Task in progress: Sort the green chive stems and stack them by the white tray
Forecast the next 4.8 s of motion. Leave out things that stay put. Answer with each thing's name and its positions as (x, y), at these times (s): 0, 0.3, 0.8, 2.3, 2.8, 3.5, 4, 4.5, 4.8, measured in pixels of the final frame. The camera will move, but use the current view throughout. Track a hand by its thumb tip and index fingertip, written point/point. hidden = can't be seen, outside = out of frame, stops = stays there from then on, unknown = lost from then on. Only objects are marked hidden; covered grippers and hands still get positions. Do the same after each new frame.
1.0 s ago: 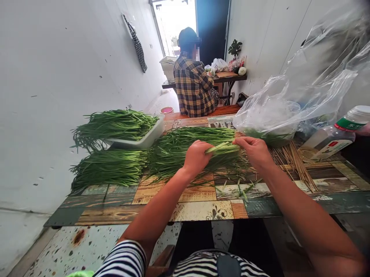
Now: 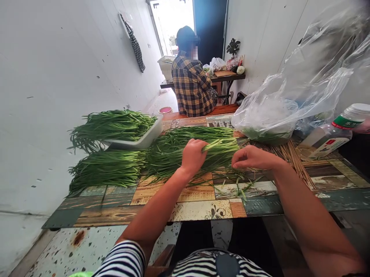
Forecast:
thick bunch of green chives: (205, 148) (207, 150) (211, 153) (207, 160) (210, 163) (201, 148) (207, 151) stops
left hand: (207, 148)/(209, 147) (206, 149)/(212, 147) (213, 151)/(217, 148) (215, 153)/(218, 152) (219, 157)/(221, 154) (199, 144)/(202, 138) (211, 149)/(215, 145) (215, 151)/(213, 158) (216, 152)/(213, 160)
right hand: (234, 169)/(237, 169) (231, 151)/(245, 154) (230, 146)/(228, 147) (227, 149)/(229, 157) (235, 135)/(235, 152) (234, 150)/(234, 150) (235, 146)/(235, 149) (248, 127)/(245, 138) (225, 148)/(225, 149)

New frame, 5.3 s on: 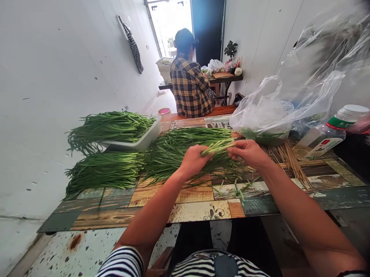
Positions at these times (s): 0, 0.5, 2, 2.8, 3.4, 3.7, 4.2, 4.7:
thick bunch of green chives: (206, 152) (207, 152) (203, 155) (201, 150) (193, 143) (208, 153) stops
left hand: (214, 152)/(211, 160) (212, 153)/(213, 154) (204, 148)/(209, 148) (207, 149)/(207, 150) (194, 143)/(198, 139) (212, 154)/(217, 151) stops
right hand: (227, 150)/(227, 153) (239, 133)/(241, 143) (243, 136)/(246, 147) (233, 147)/(235, 146) (234, 145)/(232, 144) (232, 148)/(230, 148) (228, 149)/(228, 150) (235, 153)/(237, 158)

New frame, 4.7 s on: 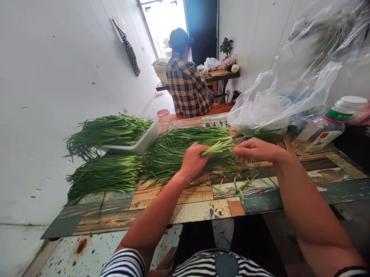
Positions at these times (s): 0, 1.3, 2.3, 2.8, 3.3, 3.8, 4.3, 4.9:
thick bunch of green chives: (206, 152) (206, 158) (208, 159) (189, 146) (194, 150) (198, 151) (206, 156) (207, 155)
left hand: (210, 153)/(213, 152) (209, 155)/(215, 151) (213, 158)/(219, 156) (195, 141)/(198, 140) (201, 146)/(202, 142) (202, 148)/(206, 145) (213, 154)/(219, 150) (211, 153)/(216, 151)
right hand: (233, 151)/(235, 156) (228, 138)/(229, 141) (221, 146)/(230, 156) (221, 147)/(219, 145) (232, 145)/(230, 141) (230, 142)/(228, 145) (229, 148)/(226, 148) (236, 140)/(238, 143)

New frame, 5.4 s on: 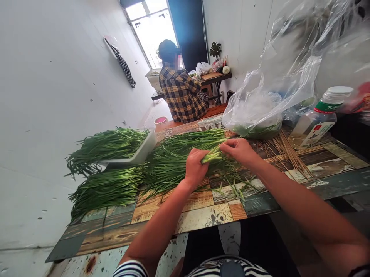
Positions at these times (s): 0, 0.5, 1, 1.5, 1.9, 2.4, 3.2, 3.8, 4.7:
thick bunch of green chives: (205, 158) (201, 155) (187, 149) (193, 149) (197, 149) (203, 152) (204, 153) (204, 153) (201, 152)
left hand: (208, 157)/(213, 155) (209, 153)/(210, 159) (199, 145)/(200, 150) unknown
right hand: (218, 145)/(222, 152) (221, 143)/(223, 148) (220, 141)/(219, 145) (219, 152)/(219, 151) (224, 143)/(223, 146) (216, 149)/(216, 145) (221, 149)/(221, 144) (225, 136)/(226, 142) (234, 128)/(242, 141)

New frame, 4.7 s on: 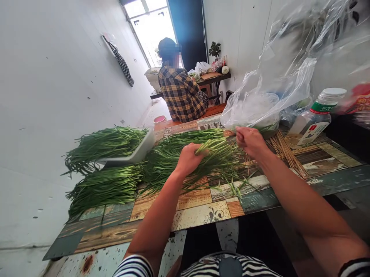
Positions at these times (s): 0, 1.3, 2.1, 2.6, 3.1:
left hand: (207, 151)/(205, 157) (209, 151)/(206, 157) (206, 147)/(207, 147) (210, 152)/(211, 155) (209, 150)/(208, 158)
right hand: (232, 127)/(240, 140) (218, 145)/(223, 153) (225, 142)/(226, 145) (219, 144)/(220, 146) (222, 143)/(223, 144)

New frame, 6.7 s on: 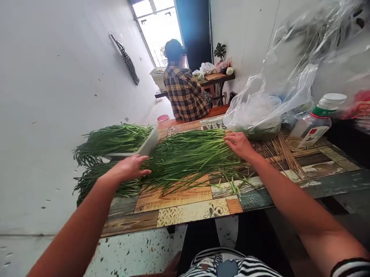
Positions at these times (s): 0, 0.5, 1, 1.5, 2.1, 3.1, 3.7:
thin bunch of green chives: hidden hidden (214, 147) (215, 147) (205, 138) (209, 144) (227, 161)
right hand: (226, 141)/(223, 140) (223, 144)/(223, 143) (220, 146)/(220, 146) (231, 144)/(230, 146) (231, 145)/(231, 146) (297, 122)/(304, 120) (233, 158)/(232, 157)

